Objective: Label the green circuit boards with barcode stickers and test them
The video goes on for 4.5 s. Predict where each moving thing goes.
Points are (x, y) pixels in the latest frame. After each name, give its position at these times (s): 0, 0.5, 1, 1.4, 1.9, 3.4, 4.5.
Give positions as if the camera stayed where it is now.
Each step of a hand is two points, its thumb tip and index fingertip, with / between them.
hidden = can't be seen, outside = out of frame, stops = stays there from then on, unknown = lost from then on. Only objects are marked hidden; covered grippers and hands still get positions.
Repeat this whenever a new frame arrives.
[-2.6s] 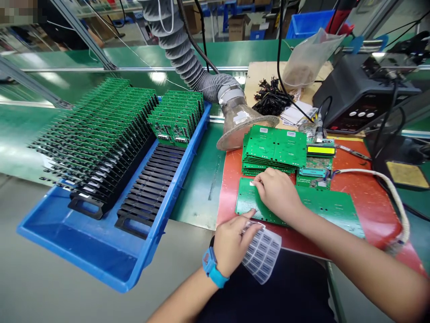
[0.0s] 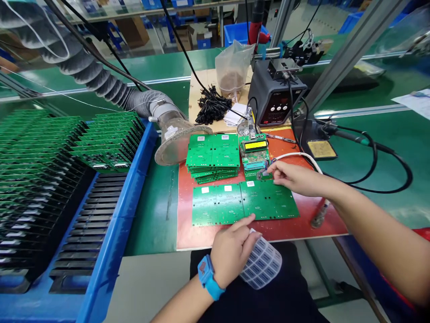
barcode sticker sheet: (261, 263) (249, 274) (203, 297) (195, 257) (202, 251) (215, 255) (218, 252)
green circuit board: (269, 200) (265, 199) (211, 208) (210, 152) (215, 152) stops
left hand: (256, 234)/(251, 250) (233, 249)/(231, 267) (176, 279)/(177, 262) (182, 242)/(164, 216) (188, 228)/(193, 219) (208, 231)/(213, 230) (206, 233)/(217, 229)
right hand: (275, 179)/(269, 175) (281, 221)/(287, 206) (224, 230)/(223, 213) (223, 168)/(216, 146) (203, 229)/(210, 235) (207, 188)/(208, 193) (215, 218)/(212, 215)

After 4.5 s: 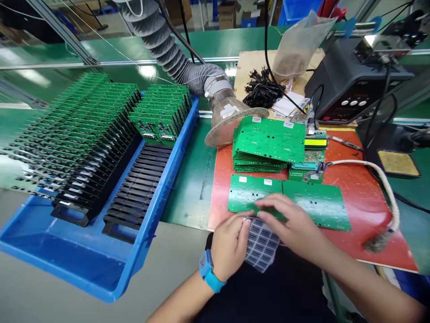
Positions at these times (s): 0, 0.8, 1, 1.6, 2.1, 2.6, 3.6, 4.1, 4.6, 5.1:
barcode sticker sheet: (261, 244) (301, 260) (303, 259) (306, 273) (252, 274) (243, 237) (255, 236) (255, 248) (254, 239) (256, 238)
green circuit board: (317, 204) (317, 204) (317, 204) (311, 203) (252, 197) (266, 139) (279, 142) stops
left hand: (247, 222)/(258, 221) (301, 233)/(290, 244) (300, 233)/(290, 244) (295, 253)/(289, 259) (223, 258)/(222, 241) (234, 222)/(217, 196) (243, 210)/(244, 216) (249, 223)/(252, 224) (244, 218)/(249, 219) (243, 216)/(251, 214)
right hand: (261, 209)/(256, 205) (299, 182)/(299, 181) (322, 176)/(318, 170) (327, 230)/(336, 215) (262, 220)/(263, 204) (281, 161)/(277, 132) (260, 217)/(251, 204) (249, 181)/(250, 187) (271, 180)/(266, 175) (274, 190)/(268, 184)

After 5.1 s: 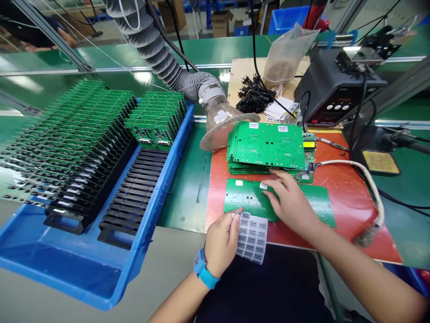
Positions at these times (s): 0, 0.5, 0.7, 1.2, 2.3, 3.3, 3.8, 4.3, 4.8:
barcode sticker sheet: (251, 238) (276, 253) (292, 261) (294, 258) (246, 269) (225, 241) (237, 243) (247, 251) (247, 245)
green circuit board: (314, 205) (314, 205) (314, 205) (314, 205) (252, 199) (195, 191) stops
left hand: (238, 217)/(246, 215) (260, 223)/(257, 244) (287, 235)/(280, 249) (290, 231)/(286, 244) (217, 248)/(231, 246) (213, 223)/(213, 219) (226, 219)/(226, 226) (243, 229)/(245, 230) (237, 222)/(243, 223)
right hand: (267, 190)/(262, 185) (288, 191)/(288, 197) (293, 181)/(299, 189) (317, 179)/(308, 177) (269, 223)/(270, 204) (225, 225)/(226, 227) (240, 227)/(237, 221) (239, 183)/(239, 188) (265, 183)/(260, 180)

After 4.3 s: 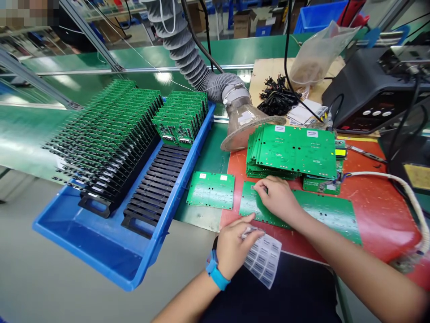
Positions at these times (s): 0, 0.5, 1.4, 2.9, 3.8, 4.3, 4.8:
barcode sticker sheet: (263, 257) (263, 251) (294, 268) (237, 257) (233, 244) (256, 164) (236, 182)
green circuit board: (298, 151) (298, 151) (298, 151) (298, 151) (298, 151) (298, 148) (231, 189)
green circuit board: (329, 214) (329, 214) (329, 214) (268, 204) (204, 191) hidden hidden
left hand: (260, 233)/(261, 235) (253, 226)/(259, 227) (280, 233)/(280, 252) (211, 235)/(221, 223) (213, 191)/(230, 186) (248, 132)/(264, 142) unknown
right hand: (256, 186)/(256, 191) (285, 189)/(279, 185) (317, 196)/(316, 203) (287, 228)/(290, 216) (349, 164)/(354, 149) (320, 148)/(316, 139) (258, 191)/(258, 170)

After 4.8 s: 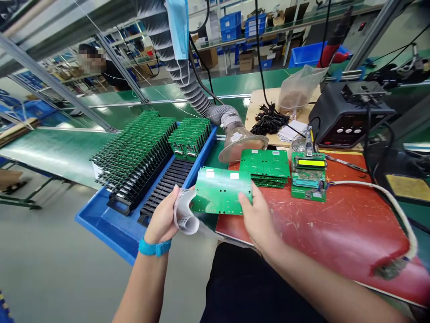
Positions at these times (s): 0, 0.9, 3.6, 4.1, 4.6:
barcode sticker sheet: (227, 186) (207, 207) (126, 169) (179, 207) (192, 203)
green circuit board: (224, 190) (212, 176) stops
pink bubble wrap bag: hidden hidden hidden (320, 212) (300, 236)
right hand: (242, 190)/(246, 176) (232, 178)/(230, 174) unknown

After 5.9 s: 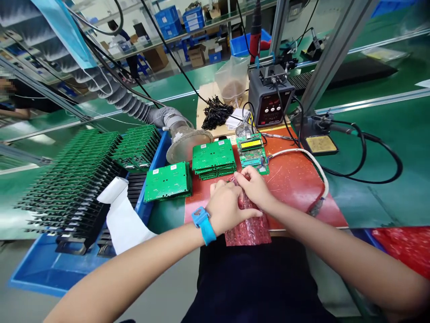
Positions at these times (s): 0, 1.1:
pink bubble wrap bag: (246, 220) (235, 218)
left hand: (263, 215)/(239, 207) (237, 166)/(239, 184)
right hand: (235, 173)/(242, 179) (258, 213)/(250, 188)

